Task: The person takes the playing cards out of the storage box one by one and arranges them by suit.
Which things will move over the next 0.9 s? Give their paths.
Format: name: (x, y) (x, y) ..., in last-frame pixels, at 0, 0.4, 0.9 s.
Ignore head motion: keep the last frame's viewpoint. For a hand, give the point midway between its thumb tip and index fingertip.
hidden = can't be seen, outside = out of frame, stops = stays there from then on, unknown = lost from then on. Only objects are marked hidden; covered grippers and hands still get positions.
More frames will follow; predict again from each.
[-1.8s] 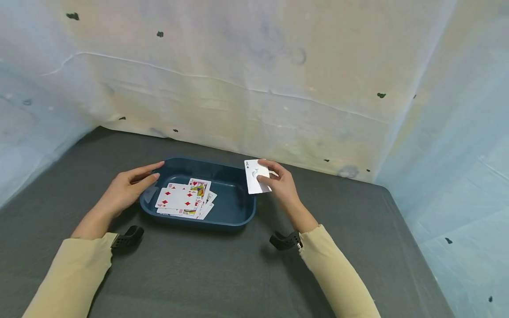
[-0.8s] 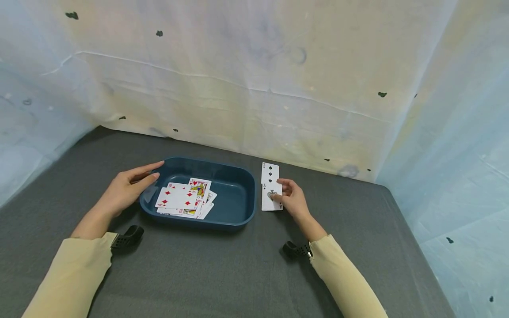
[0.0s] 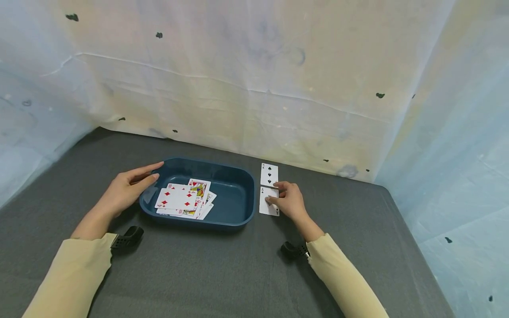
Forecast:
right hand: (267, 192) (246, 169) (205, 172)

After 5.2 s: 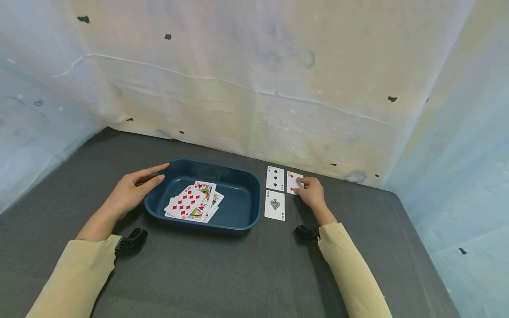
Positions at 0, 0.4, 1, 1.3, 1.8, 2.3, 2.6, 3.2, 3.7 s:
ten of diamonds card: (185, 202) (185, 202) (185, 202) (185, 202) (185, 202) (183, 204) (184, 201) (191, 199) (208, 190)
right hand: (294, 184) (290, 179) (257, 168) (235, 167) (199, 173) (188, 188) (185, 198) (191, 196) (216, 177)

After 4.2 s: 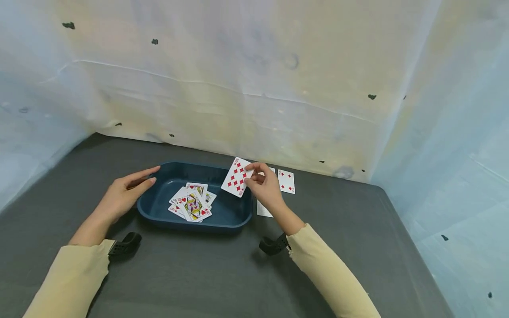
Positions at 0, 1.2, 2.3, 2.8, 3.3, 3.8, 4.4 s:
ten of diamonds card: (237, 177) (288, 204) stops
right hand: (242, 175) (288, 198) (282, 206) (271, 193) (241, 178) (206, 181) (192, 205)

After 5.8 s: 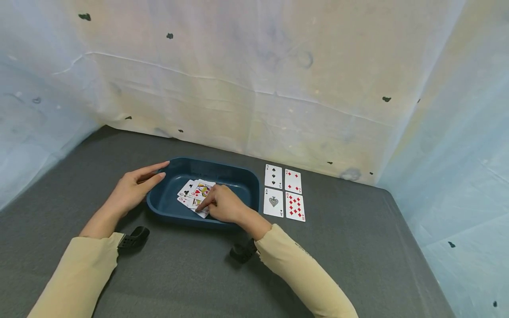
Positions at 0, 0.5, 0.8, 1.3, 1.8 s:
eight of diamonds card: hidden hidden hidden (200, 205) (215, 205)
queen of hearts card: (204, 192) (208, 185) (207, 190) (204, 188) (197, 204)
right hand: (199, 207) (195, 212) (201, 210) (204, 211) (212, 209)

